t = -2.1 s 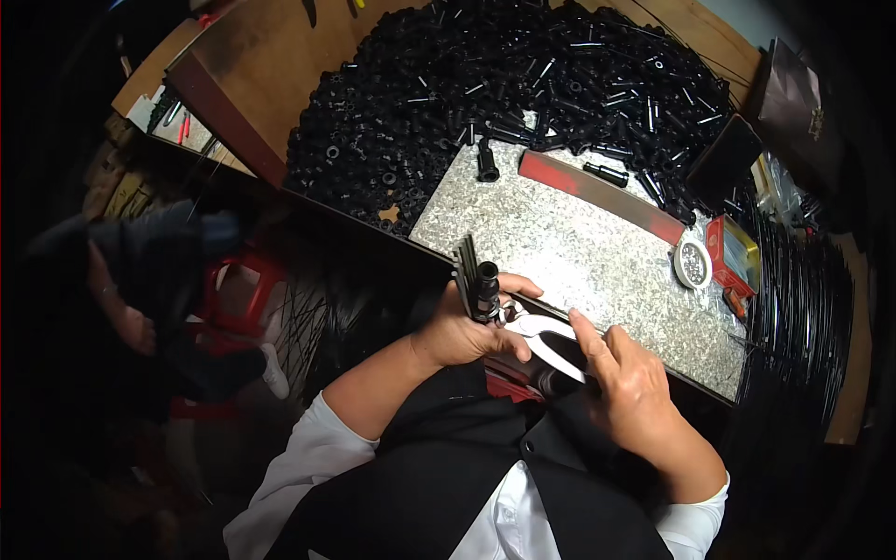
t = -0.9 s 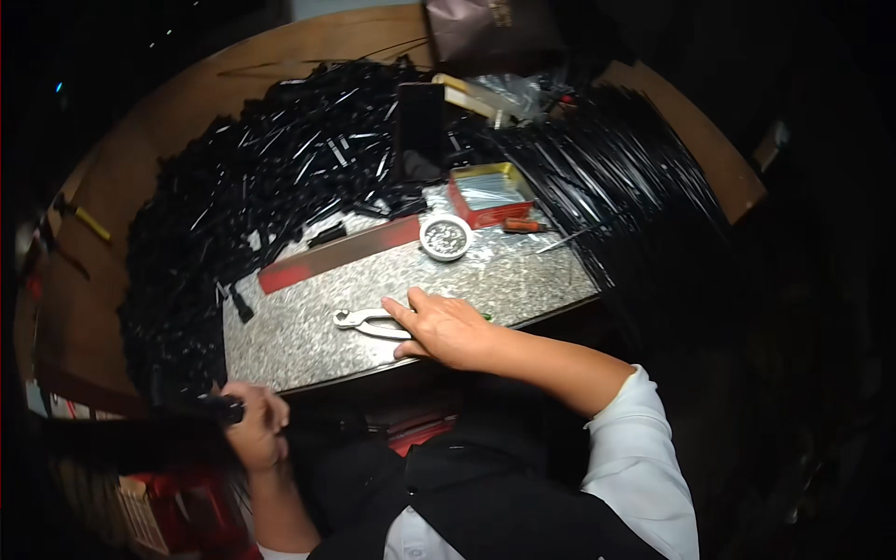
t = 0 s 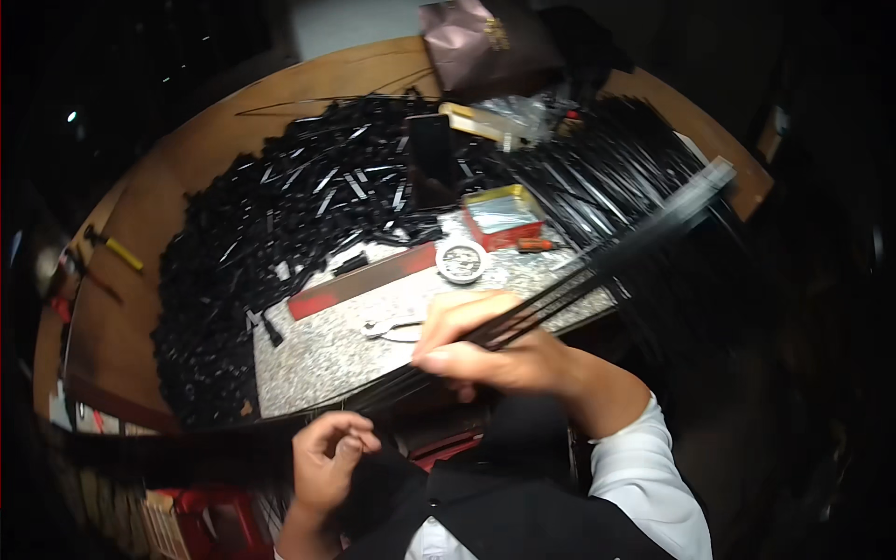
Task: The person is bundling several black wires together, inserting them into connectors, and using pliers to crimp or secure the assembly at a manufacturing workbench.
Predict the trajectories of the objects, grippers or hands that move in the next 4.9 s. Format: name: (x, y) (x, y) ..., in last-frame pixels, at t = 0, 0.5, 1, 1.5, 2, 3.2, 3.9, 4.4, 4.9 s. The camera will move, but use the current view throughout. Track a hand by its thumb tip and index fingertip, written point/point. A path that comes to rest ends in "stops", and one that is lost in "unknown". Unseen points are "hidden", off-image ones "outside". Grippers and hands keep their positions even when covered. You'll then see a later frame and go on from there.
bundle of black wire ribs: (504, 330) (436, 375) (384, 418) (380, 393) (389, 393) (384, 370) (333, 384) stops
left hand: (354, 447)/(368, 429) (356, 395)/(327, 332) (335, 362)/(330, 354) (348, 337)/(334, 334) (331, 319)/(329, 316) (220, 386)/(220, 383) (250, 359)/(244, 333) (263, 370)/(249, 337) (260, 366)/(250, 337)
right hand: (434, 362)/(426, 368) (415, 423)/(432, 411) (404, 454)/(412, 433) (406, 323)/(389, 295) (411, 286)/(399, 271) (367, 294)/(362, 283) (320, 363)/(315, 360) (313, 374)/(298, 362) (313, 370)/(297, 358)

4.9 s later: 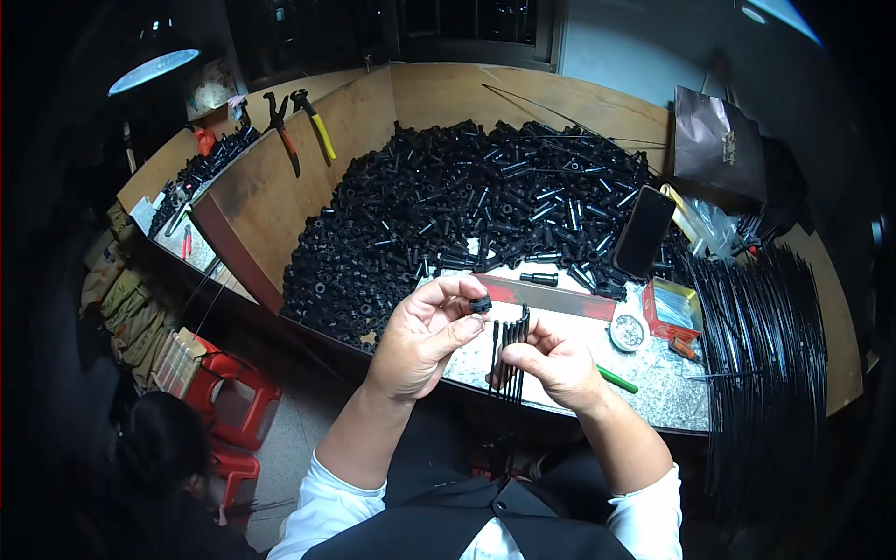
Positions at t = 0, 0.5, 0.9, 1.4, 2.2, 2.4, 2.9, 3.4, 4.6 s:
round black plastic connector: (479, 304) (497, 305) (503, 314) (505, 314) (505, 317) (506, 317) (500, 321) (494, 331) (505, 304)
left hand: (477, 322)/(483, 293) (486, 332)/(498, 291) (497, 337)/(508, 298) (497, 335)/(506, 302) (498, 336)/(510, 305) (497, 337)/(509, 306) (494, 339)/(501, 312) (483, 347)/(489, 322) (495, 320)/(493, 287)
right hand: (507, 350)/(494, 331) (504, 345)/(495, 331) (499, 351)/(495, 342) (498, 353)/(490, 337) (500, 354)/(494, 345) (500, 356)/(494, 346) (498, 359)/(488, 349) (494, 361)/(483, 358) (493, 354)/(490, 349)

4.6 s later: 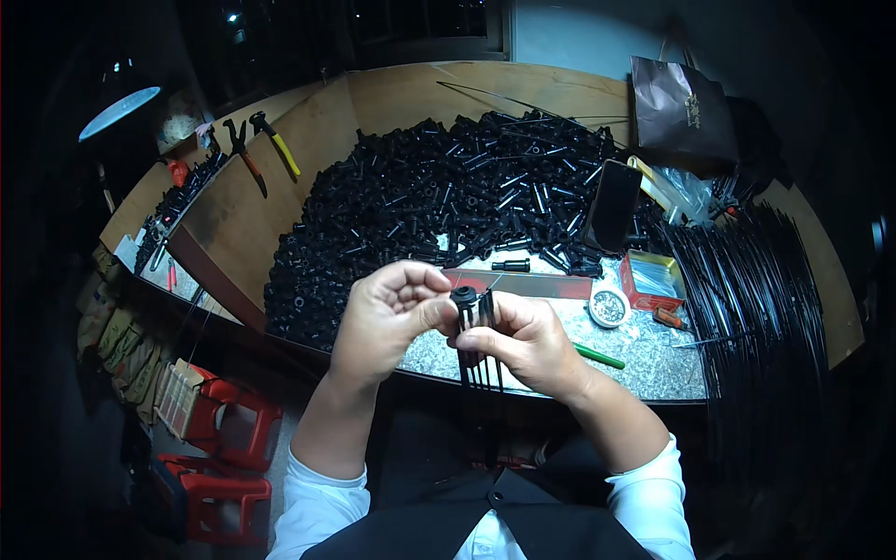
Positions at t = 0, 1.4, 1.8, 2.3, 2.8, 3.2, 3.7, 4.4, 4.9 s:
bundle of black wire ribs: (480, 367) (429, 366) (419, 369) (394, 363) (384, 368) (392, 374) (403, 390) (408, 390) (413, 392)
round black plastic connector: (463, 295) (408, 318) (396, 330) (386, 342) (381, 357) (389, 364) (401, 380) (405, 382) (411, 384)
left hand: (452, 313)/(448, 280) (416, 334)/(412, 303) (408, 345)/(407, 314) (409, 339)/(395, 329) (405, 354)/(397, 344) (414, 357)/(413, 354) (428, 371)/(420, 370) (430, 375)/(425, 372) (436, 375)/(431, 375)
right hand: (459, 347)/(456, 342) (425, 346)/(440, 349) (416, 351)/(433, 355) (409, 363)/(432, 361) (505, 538)/(502, 523) outside (653, 547)/outside outside (634, 529)/outside

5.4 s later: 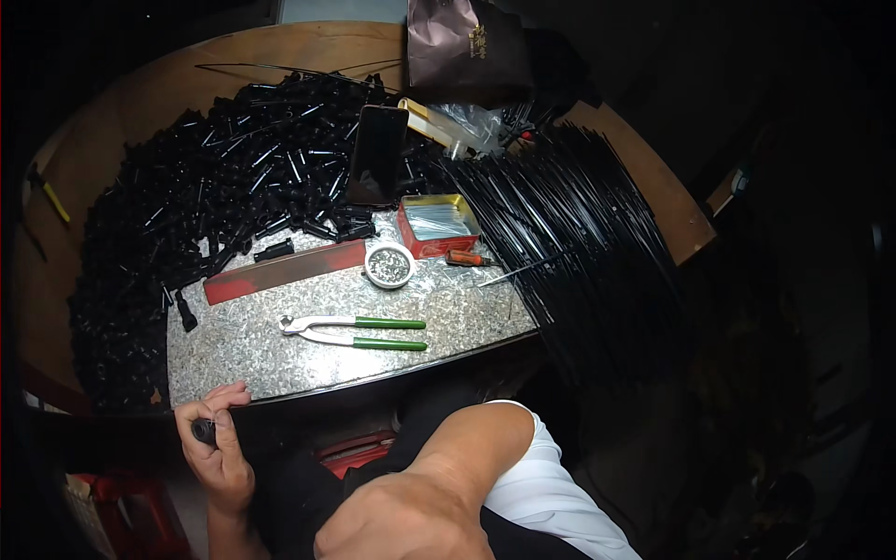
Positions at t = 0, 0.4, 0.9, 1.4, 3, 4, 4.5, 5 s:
green-handled pliers: (353, 332) (353, 332) (353, 332) (353, 332) (334, 369) (348, 447) (365, 455) (345, 437)
bundle of black wire ribs: (211, 438) (213, 437) (209, 435) (215, 438) (253, 428) (263, 443) stops
round black plastic connector: (203, 430) (206, 429) (202, 427) (207, 431) (243, 421) (253, 438) stops
left hand: (221, 412)/(217, 413) (222, 412)/(218, 413) (219, 410)/(216, 412) (223, 411)/(220, 413) (297, 429)/(245, 385) (309, 478)/(285, 427) (315, 490)/(290, 435) (317, 480)/(283, 418)
right hand: outside outside outside (357, 396)/(366, 387) (347, 364)/(355, 342) (388, 471)/(364, 418) (401, 474)/(390, 459) (403, 438)/(348, 418)

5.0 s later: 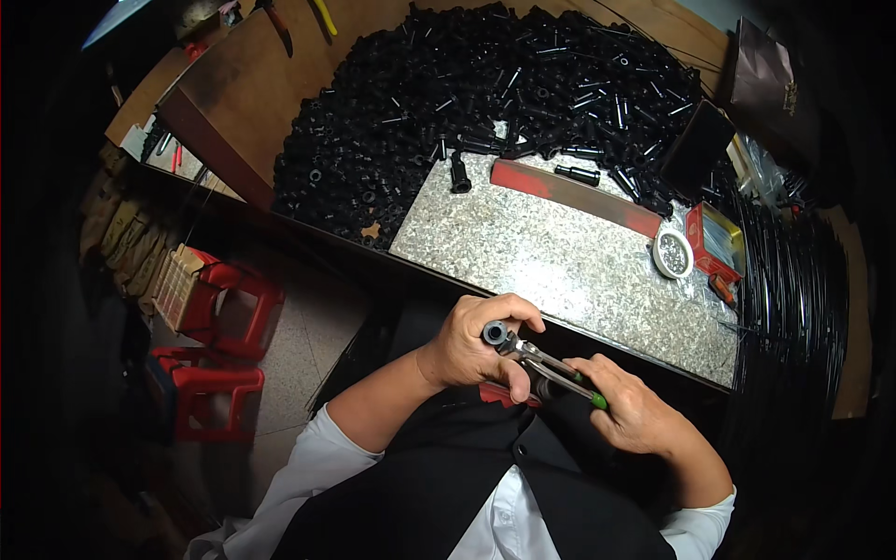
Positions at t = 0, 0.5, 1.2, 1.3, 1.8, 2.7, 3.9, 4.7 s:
green-handled pliers: (566, 379) (563, 374) (566, 362) (570, 354) (690, 247) (665, 233) (619, 336) (612, 373)
bundle of black wire ribs: (501, 343) (496, 335) (497, 334) (489, 326) (467, 318) (482, 330) (517, 348) (512, 348)
round black plastic connector: (496, 333) (489, 326) (488, 323) (483, 315) (464, 306) (482, 318) (518, 335) (513, 335)
left hand: (531, 406)/(533, 330) (523, 391)/(529, 317) (543, 378)/(525, 308) (544, 362)/(520, 303) (531, 336)/(495, 275) (546, 362)/(507, 281) (569, 402)/(535, 294) (569, 402)/(527, 292)
right hand: (603, 410)/(575, 364) (577, 401)/(570, 367) (569, 391)/(585, 356) (577, 382)/(592, 353) (694, 265)/(696, 262) (680, 255)/(686, 250) (543, 332)/(541, 330) (528, 334)/(532, 329)

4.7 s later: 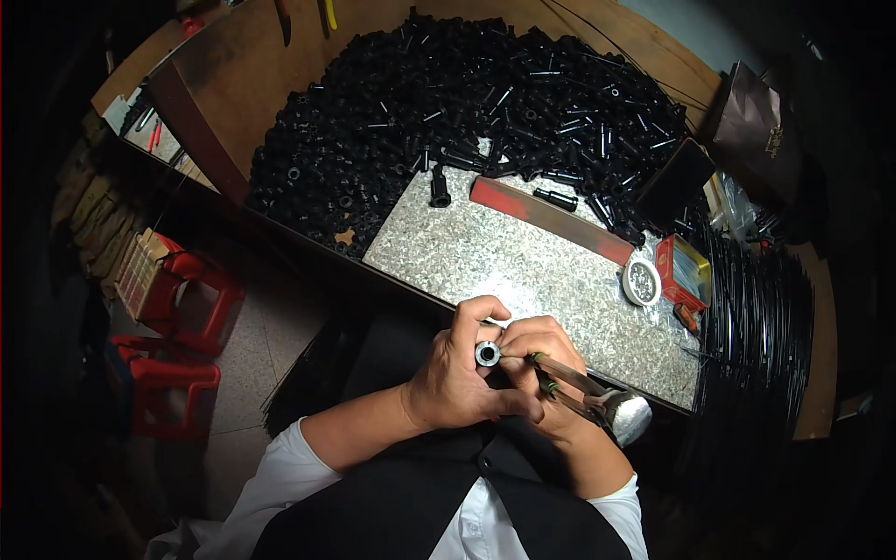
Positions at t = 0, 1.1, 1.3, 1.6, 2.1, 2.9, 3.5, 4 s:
green-handled pliers: (581, 393) (509, 358) (514, 362) (532, 361) (521, 366) (523, 379) (526, 370) (539, 287)
bundle of black wire ribs: (486, 367) (431, 330) (438, 333) (447, 341) (447, 342) (452, 350) (389, 326) (137, 354)
round black plastic connector: (487, 354) (424, 319) (431, 322) (441, 328) (441, 330) (447, 340) (384, 314) hidden
left hand: (541, 420)/(503, 313) (488, 364)/(447, 289) (495, 369)/(456, 301) (503, 372)/(467, 305) (502, 364)/(463, 310) (501, 378)/(476, 322) (449, 366)/(415, 284) (35, 272)/(49, 239)
right hand: (501, 354)/(506, 349) (536, 392)/(520, 331) (548, 384)/(529, 333) (554, 380)/(541, 328) (564, 397)/(538, 335) (563, 403)/(542, 353) (571, 412)/(548, 342) (548, 324)/(556, 263)

